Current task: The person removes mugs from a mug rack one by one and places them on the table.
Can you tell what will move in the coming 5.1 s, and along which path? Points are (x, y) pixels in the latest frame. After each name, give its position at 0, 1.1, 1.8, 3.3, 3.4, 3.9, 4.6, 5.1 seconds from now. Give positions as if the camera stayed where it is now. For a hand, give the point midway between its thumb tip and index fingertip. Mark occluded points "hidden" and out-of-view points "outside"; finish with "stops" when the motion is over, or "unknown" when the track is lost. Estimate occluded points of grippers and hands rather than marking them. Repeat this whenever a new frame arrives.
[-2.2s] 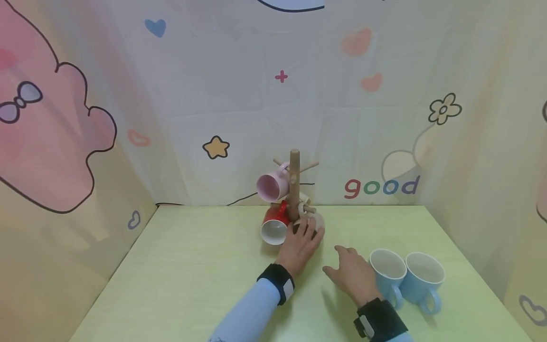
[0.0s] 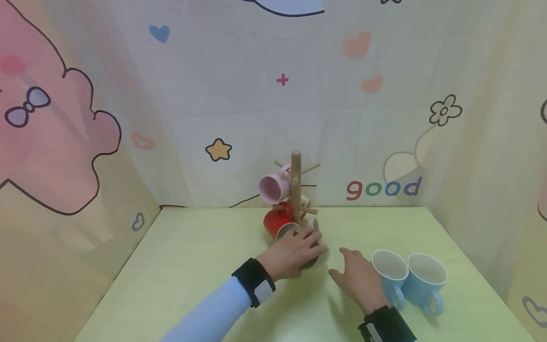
beige mug: (311, 250) (298, 271) (303, 292) (313, 258) (316, 257) (328, 255) (345, 262) (347, 266)
left hand: (315, 255) (303, 275) (306, 295) (285, 254) (280, 253) (263, 258) stops
right hand: (336, 255) (325, 250) (309, 263) (331, 261) (332, 262) (340, 264) (349, 273) (351, 279)

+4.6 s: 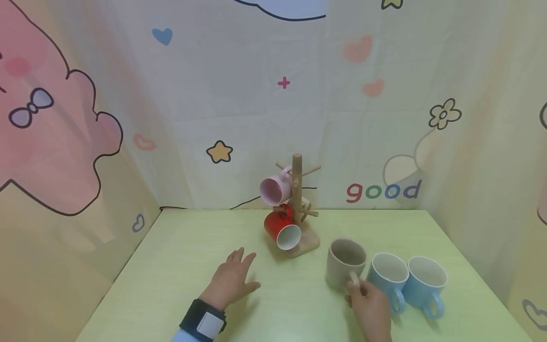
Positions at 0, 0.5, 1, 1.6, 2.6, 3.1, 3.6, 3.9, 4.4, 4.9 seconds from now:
right hand: (350, 275) (352, 281) (352, 283) (355, 277) (335, 243) (321, 219) (307, 199) (297, 191) (294, 190) (296, 196)

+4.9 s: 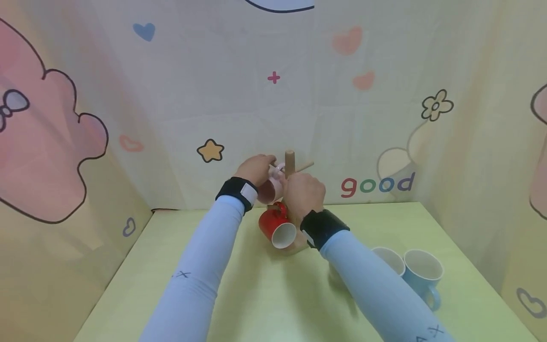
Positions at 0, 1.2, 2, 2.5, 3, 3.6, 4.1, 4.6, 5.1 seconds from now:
pink mug: (271, 187) (274, 194) (274, 196) (276, 197) (278, 197) (275, 197) stops
red mug with white inside: (277, 228) (285, 229) (287, 229) (289, 226) (285, 227) (275, 236) stops
left hand: (276, 170) (268, 175) (269, 180) (272, 183) (273, 185) (273, 180) (246, 190) (237, 209) (238, 217)
right hand: (290, 194) (302, 178) (302, 170) (305, 168) (305, 166) (314, 171) (300, 181) (284, 191) (281, 194)

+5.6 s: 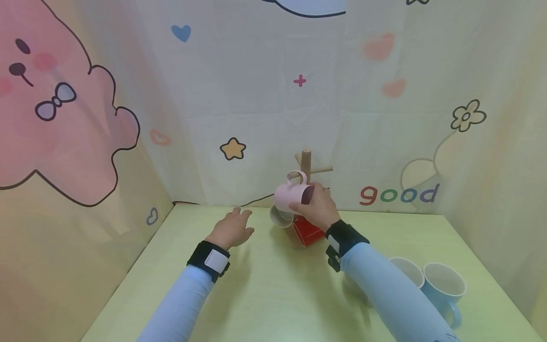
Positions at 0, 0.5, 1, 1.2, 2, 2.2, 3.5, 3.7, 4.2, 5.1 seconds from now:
pink mug: (293, 197) (288, 197) (292, 213) (294, 220) (303, 246) (305, 252) (306, 266) (306, 267) (307, 259) (312, 260)
left hand: (257, 218) (259, 220) (262, 224) (266, 226) (281, 234) (287, 236) (299, 258) (299, 258) (296, 255) (308, 263)
right hand: (301, 195) (295, 195) (301, 209) (302, 216) (306, 238) (305, 245) (306, 256) (306, 255) (307, 246) (316, 232)

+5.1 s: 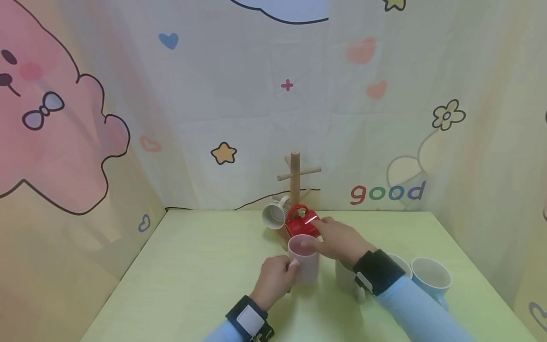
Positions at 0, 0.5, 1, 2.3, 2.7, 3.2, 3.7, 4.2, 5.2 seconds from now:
pink mug: (303, 259) (312, 267) (318, 269) stops
left hand: (300, 263) (313, 272) (324, 280) (298, 262) (282, 250) (277, 249) stops

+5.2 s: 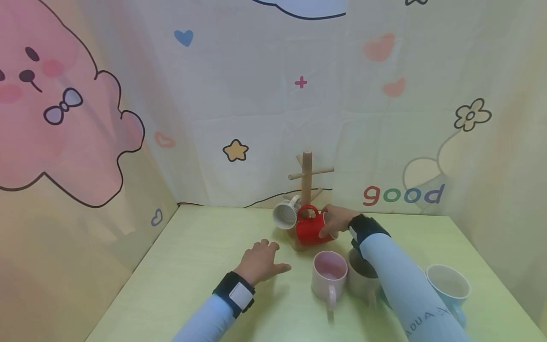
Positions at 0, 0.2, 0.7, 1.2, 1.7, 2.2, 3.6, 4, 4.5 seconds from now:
red mug with white inside: (314, 228) (315, 230) (320, 229) (321, 230) (310, 231) (303, 235) (296, 245) (296, 244) (293, 239)
left hand: (287, 253) (287, 253) (288, 253) (290, 247) (290, 231) (291, 225) (291, 239) (289, 241) (287, 242)
right hand: (322, 220) (322, 220) (325, 218) (326, 218) (316, 219) (306, 223) (296, 233) (295, 234) (295, 229)

